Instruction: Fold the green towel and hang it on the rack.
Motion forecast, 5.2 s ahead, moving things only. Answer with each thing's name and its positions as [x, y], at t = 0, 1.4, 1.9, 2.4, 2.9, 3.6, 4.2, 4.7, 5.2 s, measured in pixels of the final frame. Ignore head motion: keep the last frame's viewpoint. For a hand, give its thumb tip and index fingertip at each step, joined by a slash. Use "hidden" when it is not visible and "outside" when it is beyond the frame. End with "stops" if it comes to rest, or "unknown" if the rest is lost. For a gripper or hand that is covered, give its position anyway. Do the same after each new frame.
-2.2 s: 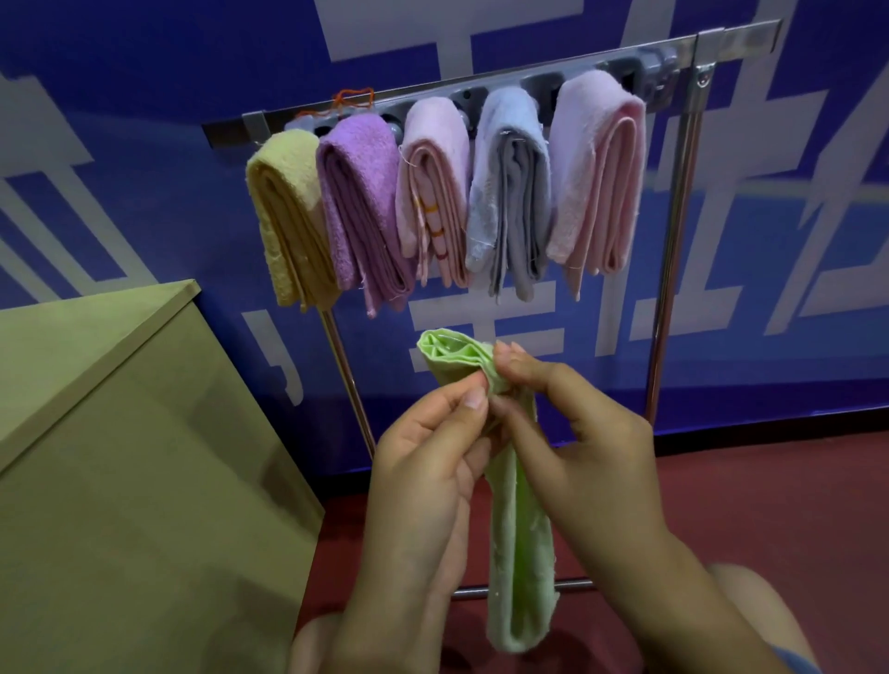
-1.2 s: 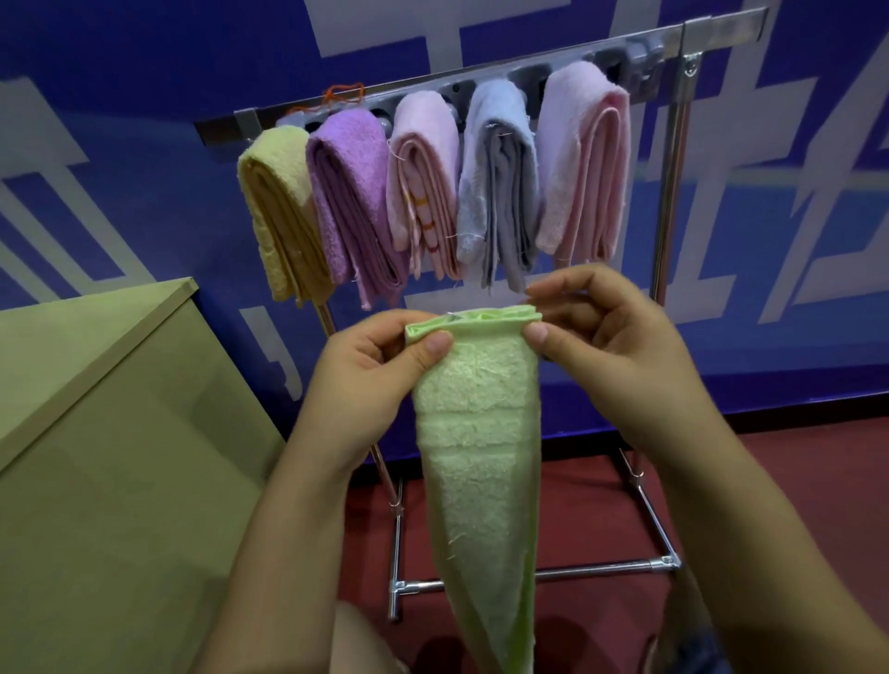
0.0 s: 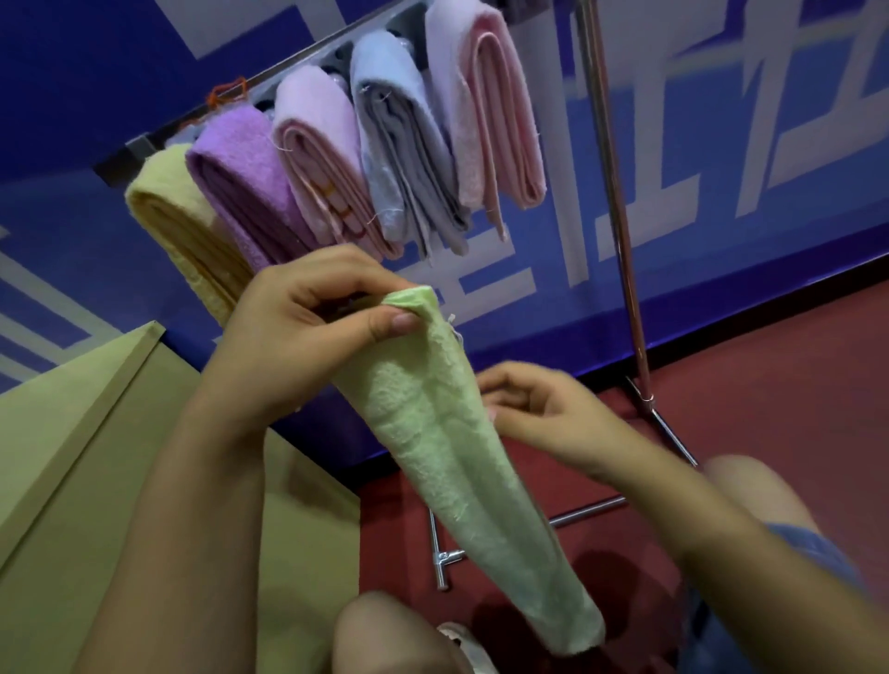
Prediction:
light green towel: [458, 459] [429, 414] [419, 375] [416, 382] [384, 365] [390, 415] [475, 447] [457, 460] [430, 484]
left hand: [420, 315]/[432, 304] [316, 215]/[310, 191] [267, 163]/[267, 140] [288, 161]/[285, 140] [259, 178]/[255, 162] [251, 206]/[248, 204] [359, 405]/[358, 408] [340, 399]/[379, 394] [354, 360]/[333, 339]
right hand: [475, 410]/[459, 391] [499, 417]/[465, 417] [484, 412]/[463, 409] [472, 414]/[461, 409] [474, 419]/[485, 423] [445, 445]/[448, 427] [460, 430]/[443, 410] [469, 375]/[451, 371] [440, 420]/[425, 426]

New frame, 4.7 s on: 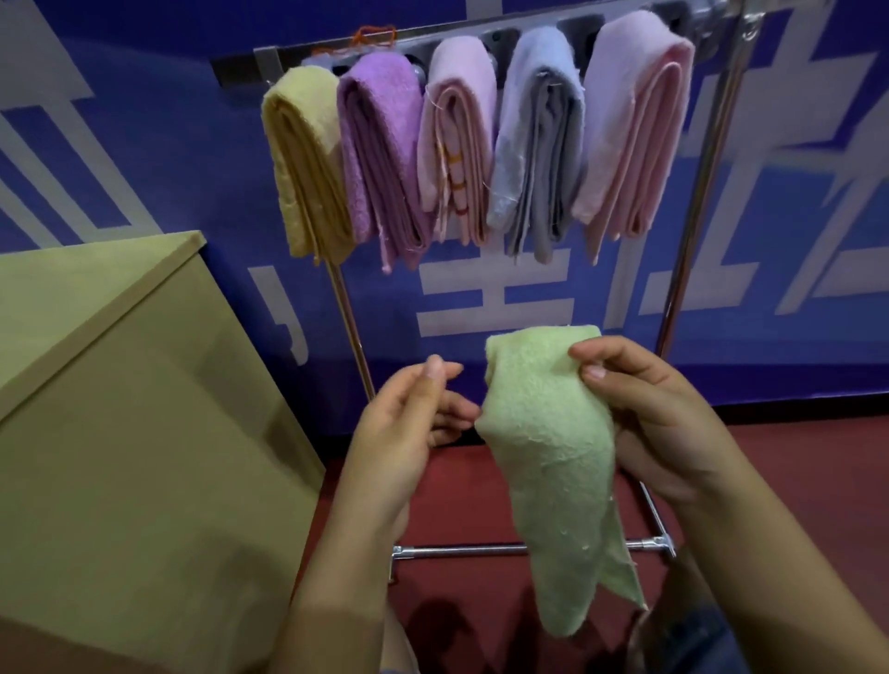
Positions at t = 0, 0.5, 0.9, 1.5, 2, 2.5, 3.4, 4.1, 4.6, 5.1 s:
light green towel: [553, 452] [504, 469] [490, 452] [493, 423] [507, 358] [507, 348] [499, 370] [525, 321] [624, 194] [844, 62]
left hand: [438, 360]/[464, 368] [448, 327]/[431, 301] [454, 355]/[415, 300] [459, 265]/[432, 200] [454, 251]/[414, 163] [448, 228]/[411, 151] [498, 168]/[475, 79] [578, 295]/[460, 232] [620, 270]/[592, 154] [841, 112]/[831, 19]
right hand: [583, 375]/[578, 364] [537, 410]/[534, 410] [546, 349]/[529, 317] [523, 331]/[538, 223] [552, 309]/[568, 177] [560, 262]/[536, 165] [523, 224]/[511, 117] [508, 141]/[502, 130] [671, 26]/outside outside

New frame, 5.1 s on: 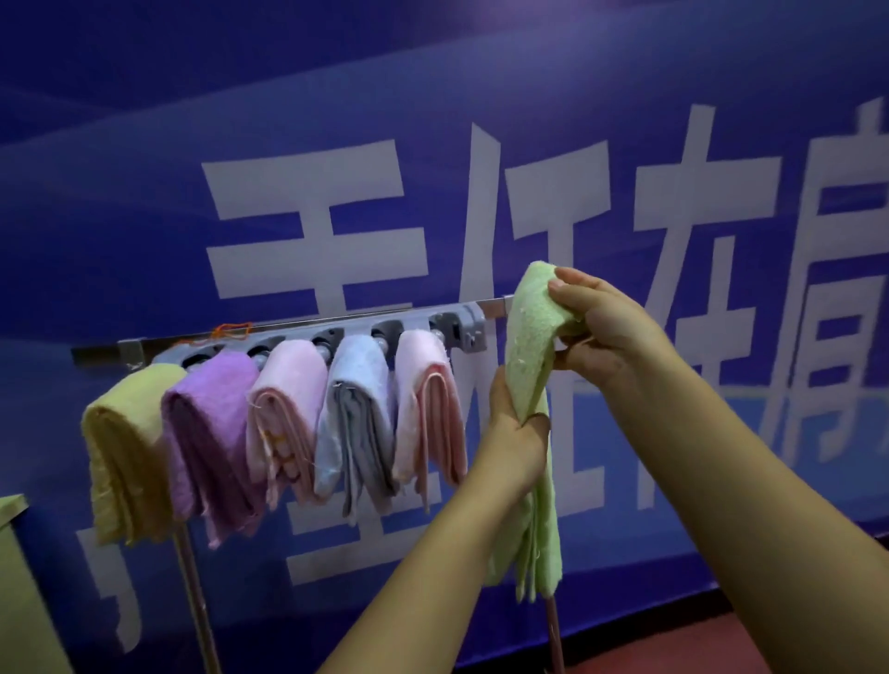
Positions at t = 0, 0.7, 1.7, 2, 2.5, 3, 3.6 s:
light green towel: [529, 382] [482, 350] [485, 402] [488, 392] stops
left hand: [542, 411]/[521, 351] [478, 295]/[453, 278] [541, 308]/[514, 313] [454, 358]/[492, 372] [464, 418]/[468, 417] [448, 430]/[446, 403] [461, 404]/[475, 425]
right hand: [541, 288]/[543, 274] [504, 228]/[494, 236] [510, 394]/[503, 389] [515, 347]/[476, 365] [478, 378]/[491, 371] [508, 374]/[506, 374] [481, 396]/[487, 380]

